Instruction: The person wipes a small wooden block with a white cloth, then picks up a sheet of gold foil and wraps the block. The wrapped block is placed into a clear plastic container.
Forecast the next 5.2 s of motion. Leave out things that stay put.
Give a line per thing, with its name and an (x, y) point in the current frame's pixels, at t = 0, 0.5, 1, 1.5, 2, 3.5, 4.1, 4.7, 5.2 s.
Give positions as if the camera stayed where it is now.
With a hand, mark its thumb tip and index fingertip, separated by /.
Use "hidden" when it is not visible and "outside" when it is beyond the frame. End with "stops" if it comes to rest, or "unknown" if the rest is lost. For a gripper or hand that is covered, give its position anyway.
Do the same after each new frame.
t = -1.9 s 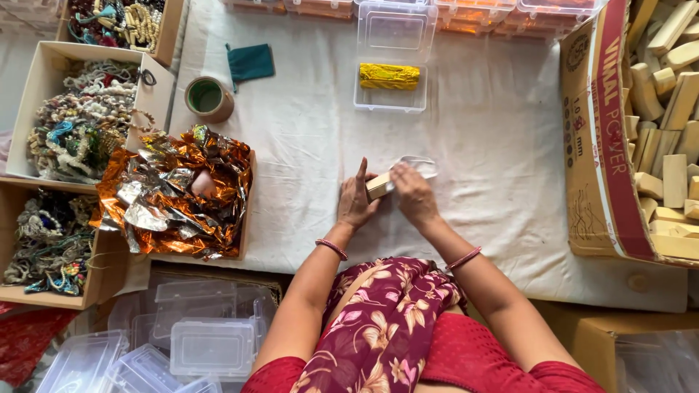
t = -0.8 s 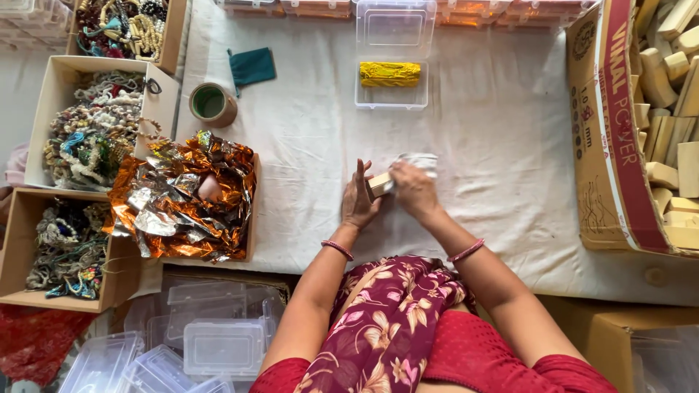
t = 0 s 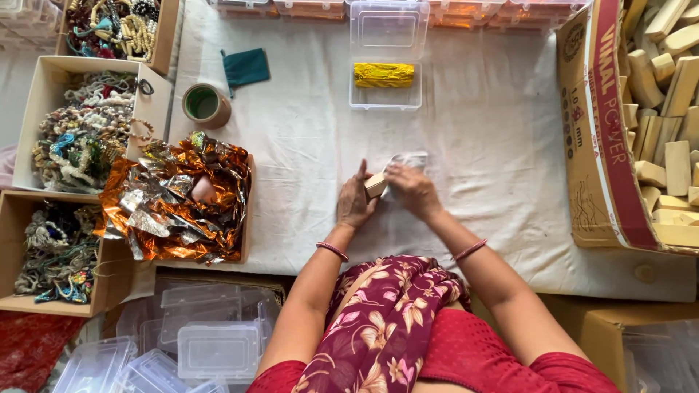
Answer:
small wooden block: (377, 183) (386, 171) (379, 183) (372, 193) (372, 190) (377, 183) (376, 188) (369, 176) (366, 178)
white cloth: (407, 165) (384, 185) (403, 168) (388, 177) (388, 179) (392, 168) (393, 173) (403, 160) (391, 163)
left hand: (377, 196)/(361, 160) (374, 176)/(383, 173) (371, 177)/(379, 182) (369, 176)/(379, 180) (368, 177)/(379, 180) (369, 176)/(378, 181) (370, 177)/(378, 181) (374, 190)/(348, 157) (369, 189)/(357, 158)
right hand: (392, 181)/(386, 174) (383, 197)/(372, 185) (394, 179)/(388, 166) (383, 194)/(373, 184) (384, 188)/(376, 180) (394, 179)/(385, 166) (390, 186)/(382, 173) (388, 177)/(383, 162) (375, 186)/(365, 170)

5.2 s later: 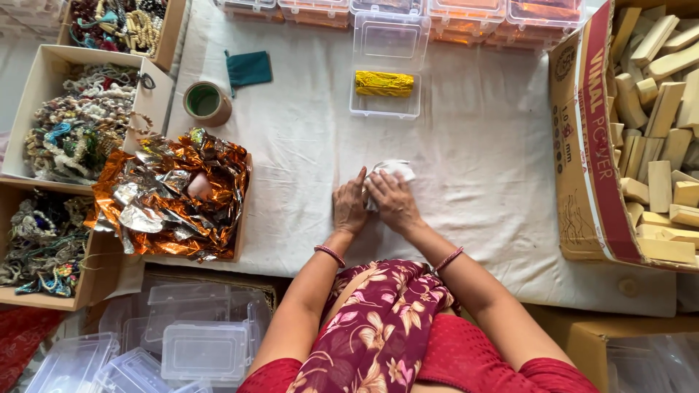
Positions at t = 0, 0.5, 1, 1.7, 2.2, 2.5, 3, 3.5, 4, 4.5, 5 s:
small wooden block: (368, 188) (365, 167) hidden hidden hidden (380, 167) (378, 168) (379, 167) (396, 175) stops
white cloth: (393, 174) (369, 187) (376, 196) (383, 183) (382, 186) (386, 178) (382, 183) (380, 214) (415, 164) (394, 170) (400, 186)
left hand: (370, 199)/(361, 167) (358, 170)/(370, 158) (366, 177)/(380, 167) (375, 190)/(378, 175) (372, 189)/(378, 168) (377, 179)/(378, 164) (366, 169)/(377, 162) (377, 172)/(364, 151) (394, 192)/(392, 161) (371, 172)/(386, 160) (387, 180)/(396, 162)
right hand: (377, 196)/(368, 179) (367, 202)/(361, 186) (373, 190)/(370, 175) (391, 166)/(387, 161) (385, 172)/(384, 164) (393, 163)/(385, 159) (378, 185)/(397, 155) (385, 183)/(386, 166) (413, 167)/(419, 151) (373, 215)/(392, 167) (425, 160)/(406, 151)

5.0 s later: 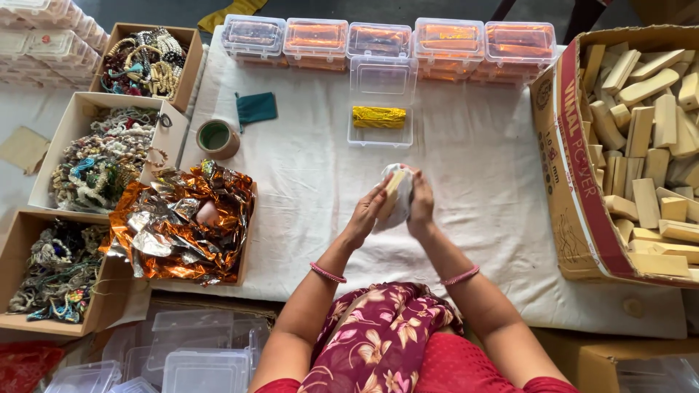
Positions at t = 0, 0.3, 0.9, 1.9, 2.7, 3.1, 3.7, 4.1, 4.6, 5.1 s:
small wooden block: (392, 191) (390, 174) (371, 176) (383, 174) (387, 176) (380, 209) (387, 217) (380, 174) (383, 199) (380, 210)
white cloth: (398, 199) (375, 192) (379, 201) (373, 202) (365, 203) (396, 199) (396, 201) (376, 202) (429, 199) (399, 190)
left hand: (384, 192)/(392, 176) (370, 183)/(384, 172) (364, 181)/(378, 175) (382, 186)/(376, 164) (373, 185)/(389, 174) (385, 194)/(381, 179) (392, 199)/(396, 194) (370, 180)/(370, 165) (388, 217)/(387, 200) (376, 229)/(369, 196)
right hand: (419, 173)/(402, 167) (364, 216)/(368, 189) (371, 210)/(373, 190) (378, 211)/(391, 183) (373, 217)/(378, 188) (405, 180)/(404, 177) (401, 175)/(397, 177) (388, 199)/(379, 191) (414, 223)/(415, 199) (408, 207)/(402, 198)

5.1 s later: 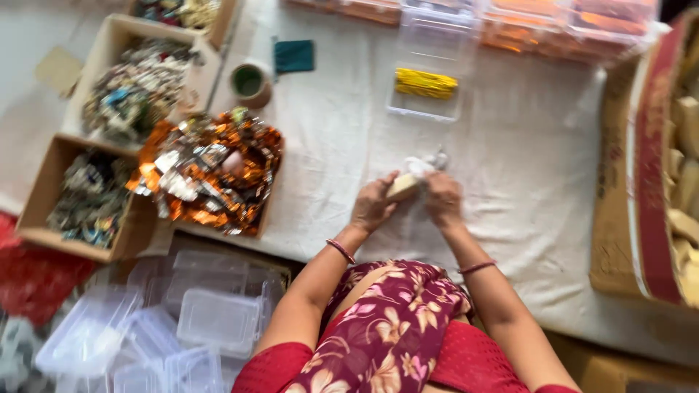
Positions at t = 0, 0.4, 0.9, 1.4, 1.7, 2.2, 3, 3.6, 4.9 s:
small wooden block: (402, 186) (420, 181) (406, 190) stops
white cloth: (426, 166) (479, 170) stops
gold and silver foil sheet: hidden hidden hidden hidden hidden (199, 139) (355, 157) stops
left hand: (395, 204)/(393, 169) (412, 193)/(414, 173) (274, 130)/(268, 131) (171, 150)/(175, 155) (180, 146)/(177, 152) (199, 140)/(201, 152) (222, 125)/(163, 127) (229, 159)/(214, 153) (275, 102)/(258, 80)
right hand: (432, 185)/(427, 175) (425, 183)/(435, 162) (417, 198)/(421, 177) stops

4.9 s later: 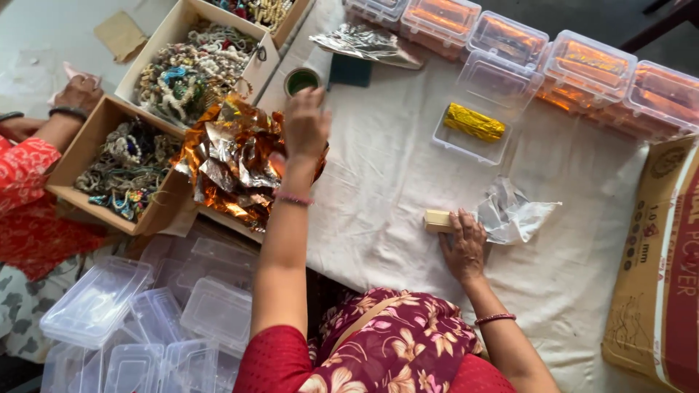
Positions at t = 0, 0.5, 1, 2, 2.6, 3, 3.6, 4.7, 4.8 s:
small wooden block: (440, 221) (440, 221) (440, 221) (440, 221) (482, 243) (472, 244) (464, 249) (425, 241) (427, 240)
gold and silver foil sheet: hidden hidden hidden (256, 170) (468, 221) (402, 219) (417, 216) (440, 209) (436, 202)
gold and silver foil sheet: (366, 46) outside outside hidden hidden hidden hidden hidden hidden
left hand: (329, 111)/(319, 87) (380, 67)/(382, 6) (383, 25)/(369, 11) (304, 159)/(305, 152) (465, 262)/(474, 245) (427, 232)/(421, 217) (416, 251)/(425, 234) (445, 193)/(455, 179) (437, 200)/(441, 196)
right hand: (440, 236)/(454, 214) (439, 259)/(451, 235) (439, 255)/(451, 234) (440, 250)/(454, 228) (472, 250)/(489, 243) (467, 242)/(478, 234) (455, 252)/(462, 237) (423, 256)/(430, 237) (422, 254)/(431, 236)

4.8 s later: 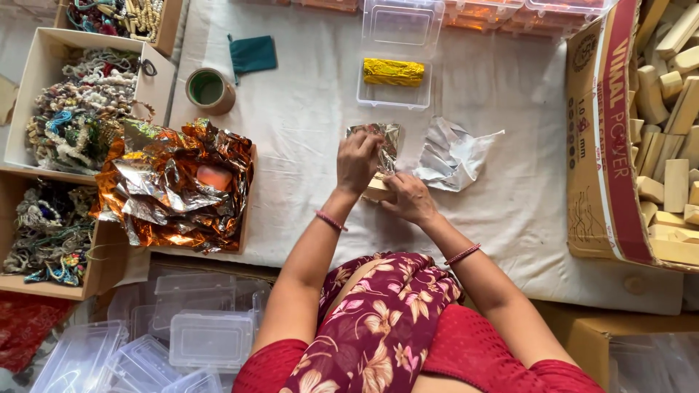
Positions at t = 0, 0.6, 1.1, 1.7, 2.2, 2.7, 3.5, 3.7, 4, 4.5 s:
small wooden block: (379, 188) (387, 201) (388, 180) (368, 163) (379, 182) (378, 175) (377, 181) (373, 182) (373, 179) (373, 174)
gold and silver foil sheet: (377, 147) (365, 158) (365, 153) (391, 159) (382, 148) stops
left hand: (378, 146)/(381, 140) (384, 218)/(389, 192) (391, 191)/(386, 172) (357, 153)/(368, 158) (375, 200)/(379, 163) (365, 183)/(364, 163) (354, 178)/(368, 167) (354, 182)/(367, 162) (360, 187)/(372, 166) (364, 185)/(372, 162)
right hand: (384, 202)/(387, 183) (386, 170)/(389, 169) (389, 167)/(388, 167) (397, 169)/(403, 164) (389, 193)/(387, 172) (386, 188)/(391, 169) (382, 197)/(383, 190) (381, 194)/(383, 180) (375, 192)/(380, 178) (375, 193)/(382, 173)

